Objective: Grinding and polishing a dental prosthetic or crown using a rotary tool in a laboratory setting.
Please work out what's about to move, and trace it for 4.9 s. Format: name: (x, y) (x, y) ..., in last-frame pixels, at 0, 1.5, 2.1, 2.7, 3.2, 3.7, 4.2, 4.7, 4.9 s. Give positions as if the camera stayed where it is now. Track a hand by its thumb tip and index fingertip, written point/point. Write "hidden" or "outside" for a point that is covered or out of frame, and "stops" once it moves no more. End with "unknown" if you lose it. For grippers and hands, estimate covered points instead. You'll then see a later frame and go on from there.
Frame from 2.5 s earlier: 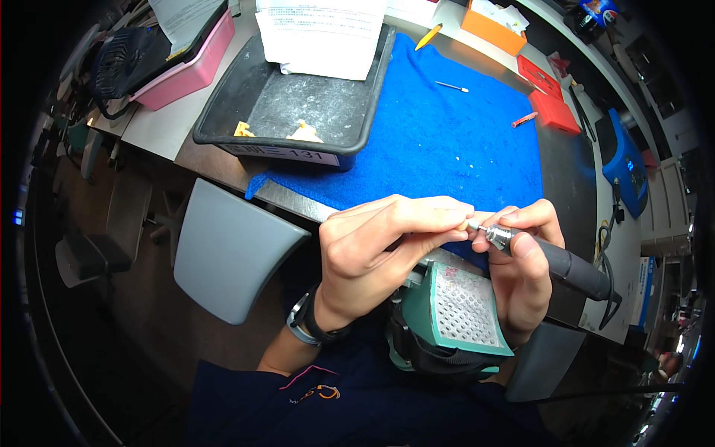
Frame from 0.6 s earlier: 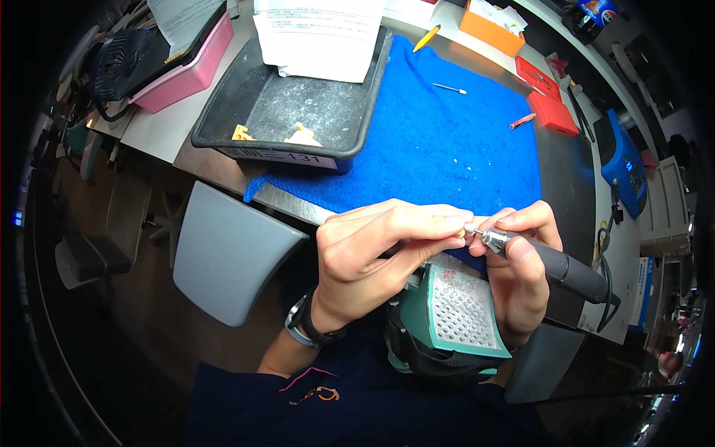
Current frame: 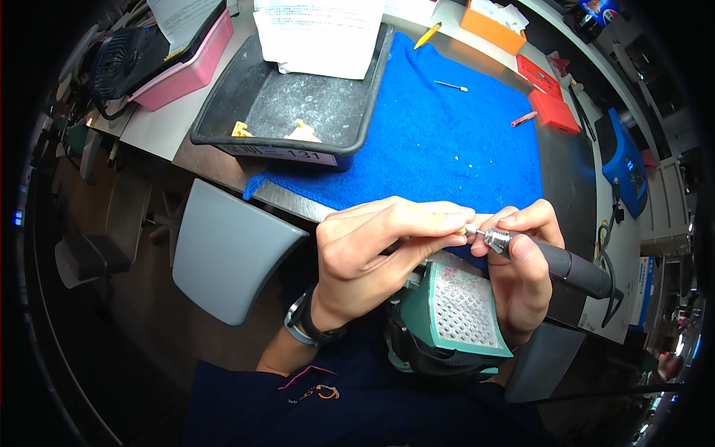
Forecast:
small dental crown on yellow die: (463, 230) hidden (467, 229) (423, 203) (421, 218) (467, 220) (469, 229) stops
right hand: (512, 243)/(509, 227) (512, 248)/(508, 229) (519, 246)/(513, 227) (532, 245)/(523, 221) (528, 248)/(519, 224) (526, 248)/(515, 222) (518, 248)/(511, 226) stops

